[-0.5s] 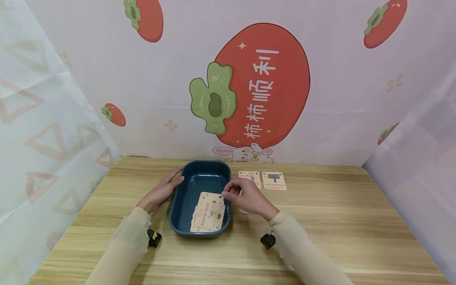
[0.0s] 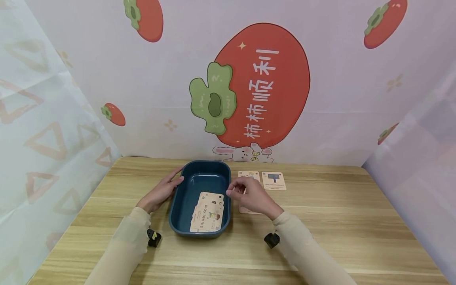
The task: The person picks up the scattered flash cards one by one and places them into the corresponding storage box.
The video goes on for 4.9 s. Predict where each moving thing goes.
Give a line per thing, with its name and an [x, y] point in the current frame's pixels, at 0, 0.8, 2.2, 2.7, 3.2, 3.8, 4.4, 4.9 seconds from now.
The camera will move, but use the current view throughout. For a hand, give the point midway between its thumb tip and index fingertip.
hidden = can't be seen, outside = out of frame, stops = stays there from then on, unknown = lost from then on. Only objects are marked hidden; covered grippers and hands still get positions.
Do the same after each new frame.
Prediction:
right hand: [227, 194] [243, 193] [256, 204] [258, 206] [258, 206] [260, 206] [263, 203] [265, 201]

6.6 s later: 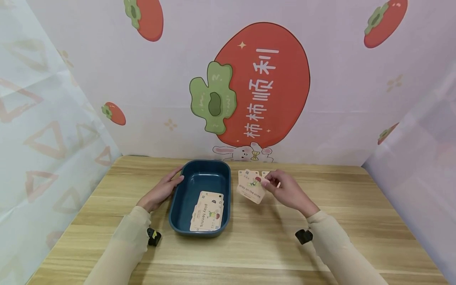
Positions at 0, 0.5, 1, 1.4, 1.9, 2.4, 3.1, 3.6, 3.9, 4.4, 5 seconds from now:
flash card with red and green picture: [252, 187] [244, 182] [229, 182] [220, 189] [214, 194] [215, 199] [212, 206] stops
right hand: [264, 186] [256, 182] [240, 182] [229, 187] [222, 192] [222, 196] [222, 194] [231, 192] [238, 192] [255, 189] [272, 185]

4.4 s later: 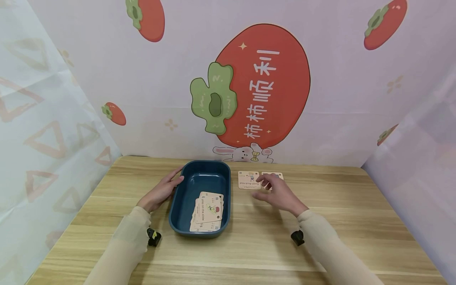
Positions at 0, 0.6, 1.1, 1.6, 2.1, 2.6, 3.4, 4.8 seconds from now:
flash card with blackboard picture: [274, 177] [274, 177] [274, 177] [274, 177] [274, 181] [274, 181] [276, 183] [278, 188]
right hand: [255, 190] [272, 186] [277, 184] [277, 182] [277, 182] [277, 184] [282, 186] [288, 190]

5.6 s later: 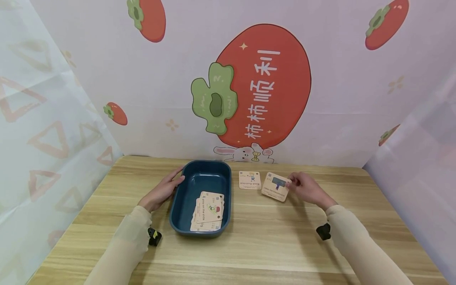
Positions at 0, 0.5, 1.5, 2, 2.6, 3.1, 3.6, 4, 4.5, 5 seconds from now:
flash card with blackboard picture: [276, 187] [269, 183] [250, 182] [237, 185] [230, 187] [223, 187] [219, 192] [219, 195] [218, 199] [221, 201]
right hand: [288, 187] [281, 183] [262, 181] [249, 184] [241, 185] [235, 186] [230, 190] [230, 193] [227, 200] [229, 199]

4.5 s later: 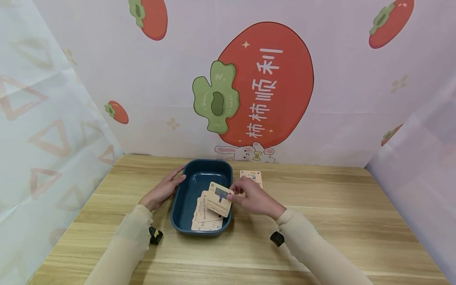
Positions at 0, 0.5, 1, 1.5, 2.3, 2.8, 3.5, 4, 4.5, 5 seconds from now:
flash card with blackboard picture: [219, 199] [222, 200] [221, 202] [217, 204] [210, 207] stops
right hand: [229, 199] [230, 198] [231, 197] [230, 197] [239, 193] [248, 188] [254, 183] stops

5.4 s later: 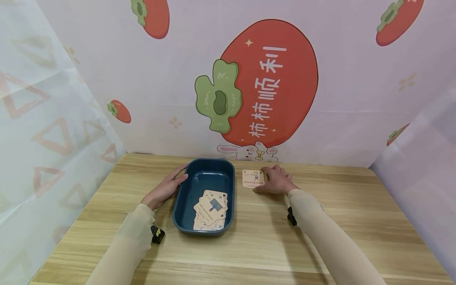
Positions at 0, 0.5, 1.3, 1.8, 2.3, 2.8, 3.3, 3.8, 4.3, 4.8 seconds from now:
flash card with small blue and yellow figure: [253, 179] [253, 180] [255, 183] [257, 183] [260, 185] [264, 185] [265, 182] [261, 179] [259, 177] [252, 178]
right hand: [258, 181] [257, 182] [261, 185] [264, 184] [268, 185] [272, 186] [273, 184] [271, 181] [268, 178] [262, 180]

